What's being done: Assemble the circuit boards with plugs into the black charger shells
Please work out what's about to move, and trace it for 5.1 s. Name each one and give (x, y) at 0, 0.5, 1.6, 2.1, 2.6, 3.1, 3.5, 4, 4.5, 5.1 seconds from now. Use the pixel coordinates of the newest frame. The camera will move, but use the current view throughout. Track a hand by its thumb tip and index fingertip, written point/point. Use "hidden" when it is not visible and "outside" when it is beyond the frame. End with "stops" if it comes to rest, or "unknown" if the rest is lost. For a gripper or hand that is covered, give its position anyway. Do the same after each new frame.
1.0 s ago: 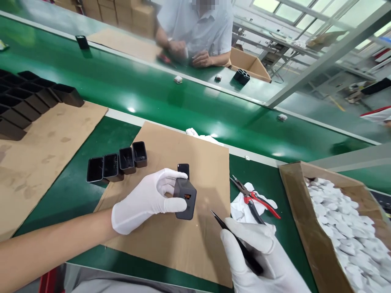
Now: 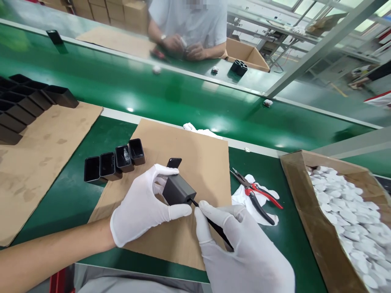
circuit board with black plug: (174, 164) (169, 163) (167, 162) (180, 163) (184, 167) (180, 163) (176, 162) (174, 163) stops
black tweezers: (214, 225) (201, 213) (199, 214) (228, 224) (235, 239) (219, 230) (215, 226) (200, 214) (199, 212) (196, 210)
left hand: (188, 207)/(177, 174) (181, 200)/(173, 175) (179, 195)/(174, 174) (187, 195)/(183, 173) (190, 201)/(185, 175) (190, 210)/(183, 173) (190, 210)/(181, 172) (183, 201)/(177, 172) (182, 197)/(178, 174) (181, 195)/(178, 174)
right hand: (203, 212)/(199, 203) (196, 204)/(187, 187) (194, 204)/(185, 187) (218, 213)/(208, 203) (216, 216)/(206, 212) (204, 211)/(198, 197) (203, 206)/(199, 195) (195, 200)/(184, 187) (193, 200)/(182, 187) (190, 197)/(180, 186)

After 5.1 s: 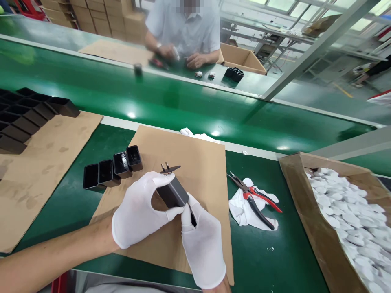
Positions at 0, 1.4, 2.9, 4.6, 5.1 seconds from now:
black charger shell: (173, 194) (172, 191) (160, 204) (167, 210) (131, 236)
circuit board with black plug: (170, 170) (169, 165) (155, 192) (174, 183) (143, 219)
black tweezers: (192, 215) hidden (206, 221) stops
left hand: (176, 199)/(173, 179) (177, 203)/(172, 174) (132, 209)/(134, 193) (144, 239)/(140, 201) (147, 255)/(141, 252)
right hand: (186, 202)/(177, 191) (192, 210)/(196, 188) (161, 213)/(156, 195) (168, 218)/(168, 206) (251, 204)/(257, 210)

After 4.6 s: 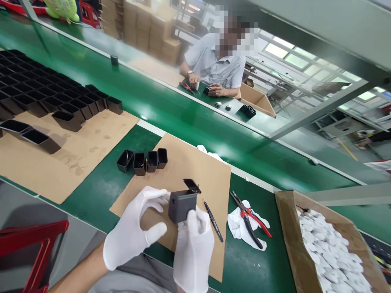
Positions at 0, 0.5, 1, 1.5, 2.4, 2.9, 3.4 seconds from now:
black charger shell: (182, 206) (167, 212) (178, 226) (158, 215) (149, 212) (159, 211) (112, 175)
circuit board with black plug: (192, 186) (175, 203) (179, 237) (157, 228) (165, 208) (172, 208) (203, 204)
red and black pliers: (247, 216) (249, 219) (266, 225) (212, 241) (195, 238) (198, 235) (235, 227)
left hand: (166, 221)/(165, 193) (180, 225)/(170, 226) (184, 236)/(176, 216) (170, 233)/(153, 210) (169, 223)/(156, 211) (172, 220)/(167, 211) (144, 178)/(134, 170)
right hand: (183, 212)/(182, 204) (246, 222)/(250, 229) (274, 226)/(274, 238) (216, 238)/(214, 244) (193, 249)/(193, 244) (193, 233)/(190, 236) (225, 226)/(220, 226)

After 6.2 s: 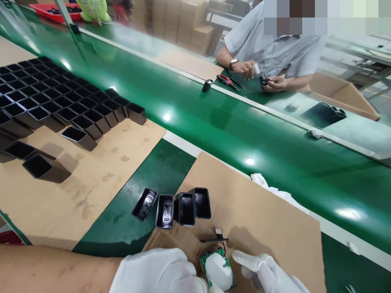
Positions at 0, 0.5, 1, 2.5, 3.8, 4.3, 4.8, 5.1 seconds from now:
black charger shell: hidden hidden (195, 287) hidden (197, 270) outside outside outside

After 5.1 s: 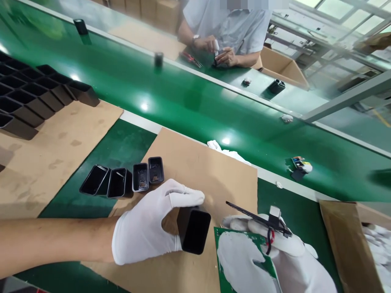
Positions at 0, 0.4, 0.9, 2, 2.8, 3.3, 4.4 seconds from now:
black charger shell: (194, 230) (185, 230) (178, 260) (181, 249) (174, 260) stops
circuit board with black plug: (247, 254) (252, 252) (217, 267) hidden (201, 264) (199, 263) (191, 261)
left hand: (200, 249)/(206, 200) (178, 244)/(194, 227) (173, 253)/(196, 256) (177, 240)/(212, 233) (165, 254)/(176, 242) (163, 255)/(171, 241) (163, 252)/(184, 254)
right hand: (250, 224)/(235, 228) (242, 220)/(231, 233) (211, 240)/(205, 237) unknown

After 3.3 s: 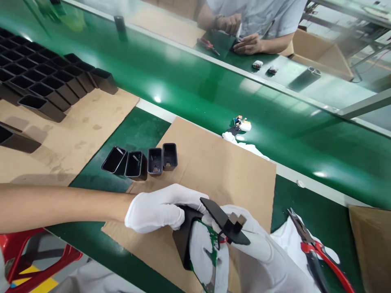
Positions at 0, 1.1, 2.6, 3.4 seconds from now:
black charger shell: (186, 238) (187, 237) (194, 210) (185, 206)
circuit board with black plug: (211, 246) (205, 240) (203, 205) (187, 193)
left hand: (177, 232)/(186, 220) (176, 230)/(197, 234) (213, 179)/(211, 196) (174, 214)/(189, 195)
right hand: (213, 239)/(207, 217) (189, 262)/(203, 224) (200, 222)/(195, 212) (201, 215)/(188, 205)

